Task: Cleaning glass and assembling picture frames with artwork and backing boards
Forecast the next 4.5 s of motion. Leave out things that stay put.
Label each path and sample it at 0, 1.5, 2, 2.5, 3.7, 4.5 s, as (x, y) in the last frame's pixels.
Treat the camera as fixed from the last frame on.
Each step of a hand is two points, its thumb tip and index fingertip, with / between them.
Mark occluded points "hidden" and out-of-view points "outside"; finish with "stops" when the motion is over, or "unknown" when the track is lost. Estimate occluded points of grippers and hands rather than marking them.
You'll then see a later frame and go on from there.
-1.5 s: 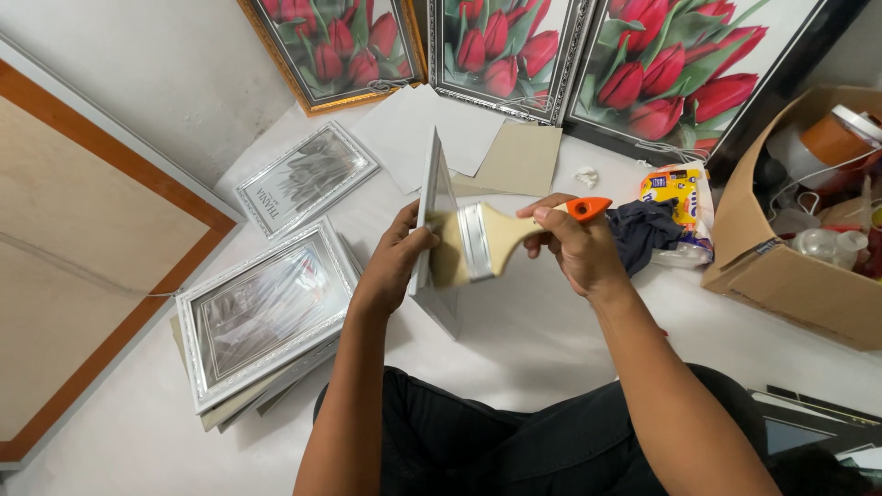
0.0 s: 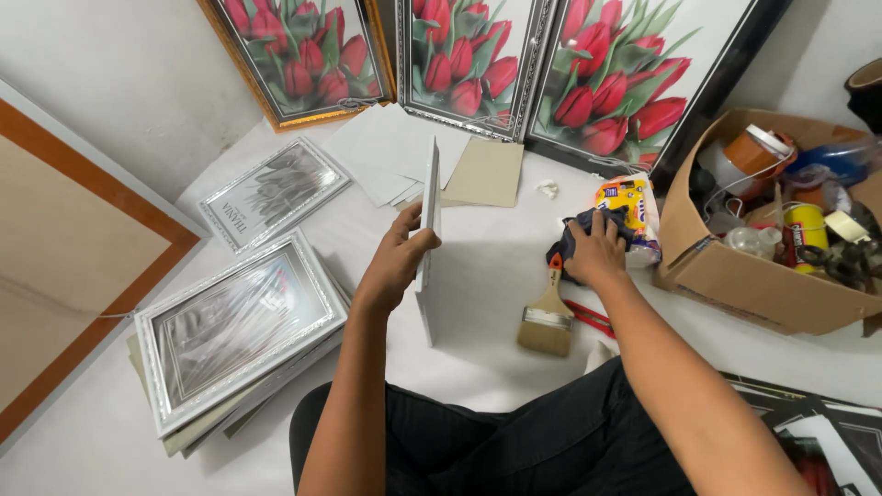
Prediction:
dark navy cloth: (590, 240) (434, 328) (445, 217) (450, 246) (577, 294) (577, 294)
silver frame with city tower picture: (429, 241) (413, 227) (410, 236) (399, 224) (434, 324) (446, 355)
left hand: (438, 239)/(424, 206) (415, 244)/(411, 212) (417, 240)/(414, 209) (406, 239)/(407, 206) (468, 386)/(445, 319) (460, 463)/(442, 402)
right hand: (569, 258)/(574, 224) (450, 333)/(437, 342) (432, 247)/(421, 260) (426, 266)/(416, 279) (503, 320)/(483, 315) (501, 333)/(478, 327)

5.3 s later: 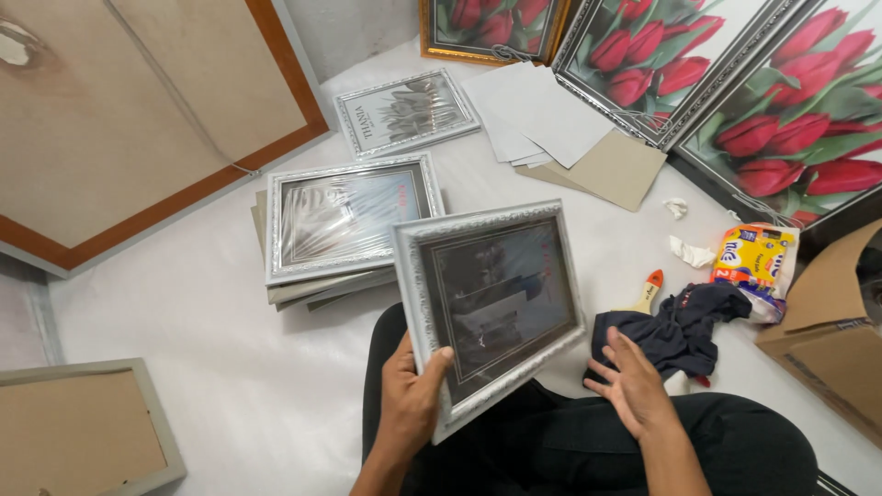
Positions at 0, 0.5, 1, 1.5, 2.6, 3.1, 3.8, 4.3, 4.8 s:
silver frame with city tower picture: (493, 310) (500, 375) (503, 375) (391, 279) (362, 224) stops
left hand: (449, 358)/(442, 309) (371, 399)/(387, 354) (278, 360)/(320, 303) (307, 288)/(281, 274) (308, 215)/(265, 211) (508, 203)/(512, 182) (502, 198)/(494, 193) (502, 197)/(494, 197) (508, 189)/(497, 197)
right hand: (619, 336)/(611, 335) (610, 367)/(618, 325) (619, 364)/(628, 327) (491, 256)/(508, 250) (436, 215)/(457, 208) (515, 179)/(516, 183) (478, 116)/(493, 124) (484, 129)/(491, 130) (472, 128)/(485, 130)

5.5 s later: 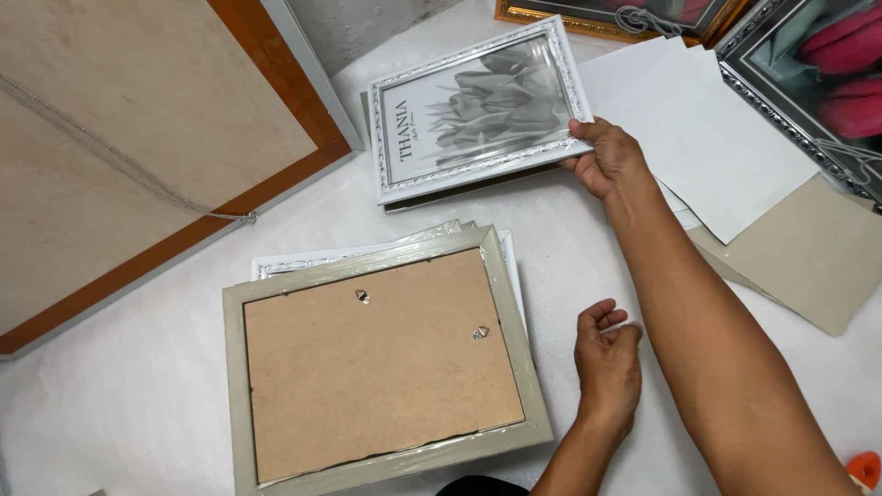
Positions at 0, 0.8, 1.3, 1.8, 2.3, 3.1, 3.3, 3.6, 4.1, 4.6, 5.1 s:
white frame with gray tulip print: (478, 110) outside outside outside (740, 455) (708, 433) (675, 419) (638, 396) (620, 380) (649, 414) (653, 401)
left hand: (632, 330)/(616, 306) (797, 477)/(747, 410) outside outside outside/(642, 478) (643, 463)/(605, 420) (616, 459)/(571, 421) (586, 439)/(533, 408) (576, 434)/(516, 405) (615, 451)/(543, 430) (613, 434)/(544, 421)
right hand: (576, 124)/(567, 117) outside outside outside outside outside outside outside outside outside outside

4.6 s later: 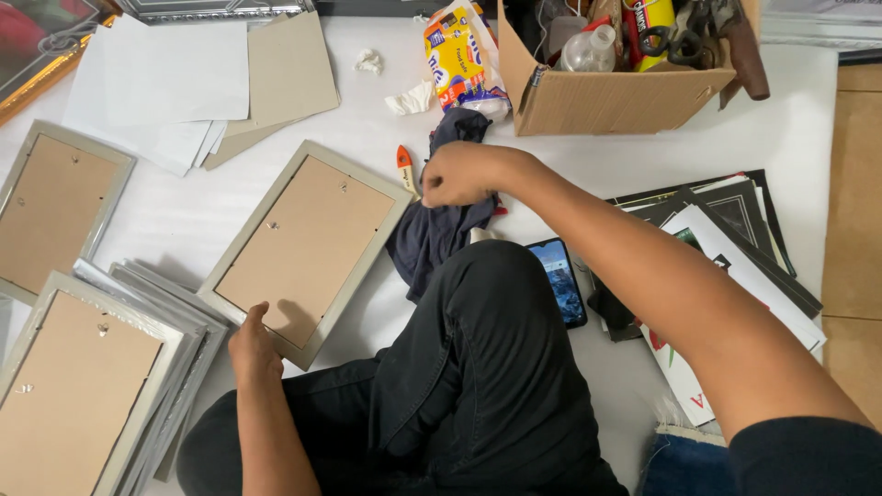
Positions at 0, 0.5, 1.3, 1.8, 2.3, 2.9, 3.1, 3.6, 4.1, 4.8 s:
paintbrush with orange-tipped handle: (407, 171) (407, 171) (407, 171) (400, 189) (362, 81) (223, 46) (261, 44) (279, 43) (265, 31) (398, 215)
dark navy cloth: (438, 220) (438, 220) (438, 220) (438, 220) (426, 147) (345, 103) (373, 108) (409, 102) (430, 118) (430, 118)
white frame with gray tulip print: (307, 249) (301, 241) (311, 223) (306, 220) (308, 223) (309, 224) (308, 223) (307, 223) (303, 227) (298, 226)
left hand: (262, 294)/(252, 322) (256, 287)/(249, 318) (246, 259)/(235, 278) (242, 257)/(236, 276) (245, 264)/(248, 273) (248, 265)/(240, 279) (246, 264)/(248, 274) (244, 265)/(249, 275) (244, 268)/(249, 280) (238, 264)/(231, 281)
right hand: (431, 206)/(438, 205) (539, 242)/(544, 222) (421, 152)/(437, 152) (429, 172)/(452, 156) (440, 88)/(436, 60) (370, 16)/(384, 2) (392, 15)/(403, 2) (401, 4)/outside outside (413, 190)/(420, 186)

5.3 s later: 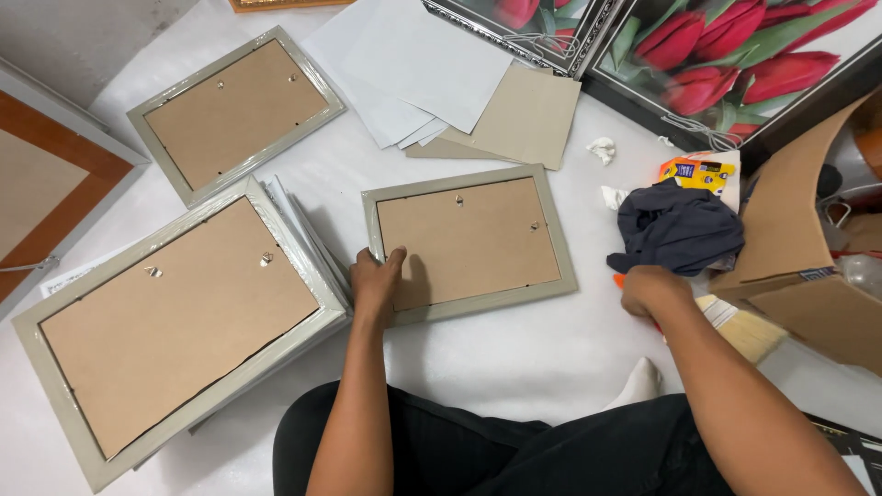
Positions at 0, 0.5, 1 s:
paintbrush with orange-tipped handle: (703, 314) (606, 302) (602, 282)
white frame with gray tulip print: (469, 244) (471, 248) (494, 270)
left hand: (410, 250)/(376, 255) (400, 258)/(382, 259) (403, 270)/(398, 278)
right hand: (642, 305)/(643, 293) (578, 269)/(579, 260) (589, 223)/(590, 222)

